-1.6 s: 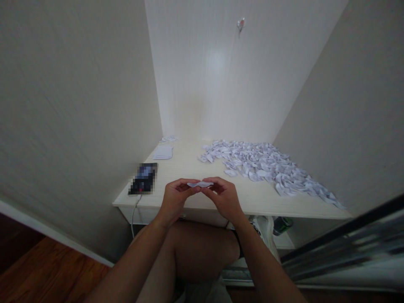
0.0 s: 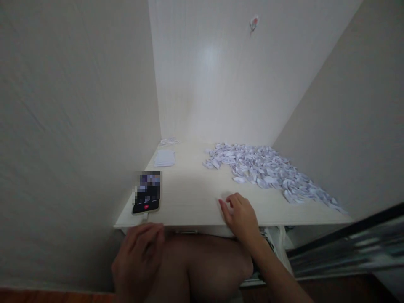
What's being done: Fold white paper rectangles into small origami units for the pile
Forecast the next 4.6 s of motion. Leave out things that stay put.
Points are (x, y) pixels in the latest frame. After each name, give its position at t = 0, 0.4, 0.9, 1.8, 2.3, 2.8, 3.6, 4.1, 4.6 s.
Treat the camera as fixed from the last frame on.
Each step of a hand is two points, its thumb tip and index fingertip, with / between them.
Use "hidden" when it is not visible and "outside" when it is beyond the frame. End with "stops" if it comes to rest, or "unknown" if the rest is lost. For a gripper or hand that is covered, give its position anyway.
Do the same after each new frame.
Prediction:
left hand: (164, 228)/(166, 221) (149, 224)/(144, 212) (155, 215)/(145, 201) (151, 215)/(139, 200) (142, 226)/(129, 214) (162, 201)/(142, 188) (162, 203)/(145, 187) (163, 204)/(154, 189) (164, 203)/(147, 189)
right hand: (223, 197)/(228, 199) (236, 201)/(239, 209) (238, 202)/(238, 204) (239, 203)/(239, 205) (239, 204)/(236, 206) (238, 202)/(237, 207) (238, 202)/(240, 211) stops

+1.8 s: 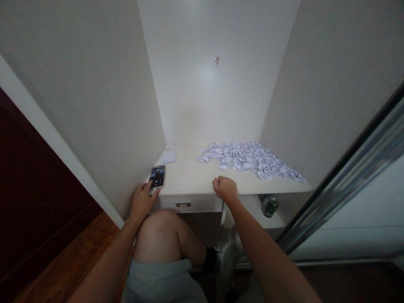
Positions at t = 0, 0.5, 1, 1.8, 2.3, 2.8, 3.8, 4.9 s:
smartphone with white charging cable: (157, 177) (157, 177) (157, 177) (157, 177) (157, 177) (157, 177) (169, 174) (173, 175)
left hand: (158, 188)/(151, 181) (153, 195)/(146, 189) (165, 181)/(152, 175) (165, 182)/(155, 174) (166, 183)/(160, 176) (166, 182)/(155, 175) (172, 179)/(168, 173) (166, 169)/(176, 168)

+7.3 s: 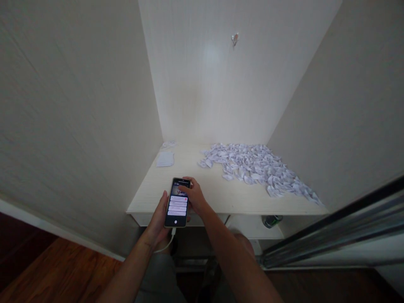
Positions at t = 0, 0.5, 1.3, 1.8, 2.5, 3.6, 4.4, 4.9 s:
smartphone with white charging cable: (179, 203) (178, 202) (180, 204) (177, 201) (180, 200) (171, 200) (154, 192) (154, 192)
left hand: (170, 193)/(184, 194) (171, 192)/(184, 193) (179, 229)/(183, 199) (179, 224)/(180, 195) (180, 205)/(180, 192) (177, 217)/(164, 198) (167, 223)/(160, 208) (172, 244)/(175, 242)

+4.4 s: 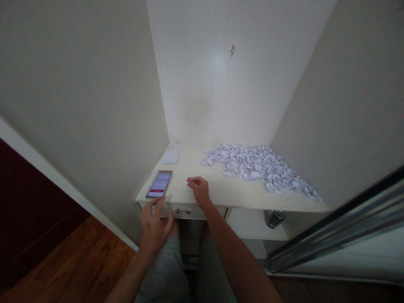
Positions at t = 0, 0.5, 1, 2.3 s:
left hand: (170, 211)/(164, 197) (175, 234)/(177, 232) (176, 227)/(180, 227) (181, 226)/(186, 227)
right hand: (189, 181)/(190, 180) (188, 182)/(189, 181) (184, 177)/(184, 177) (171, 158)/(169, 159)

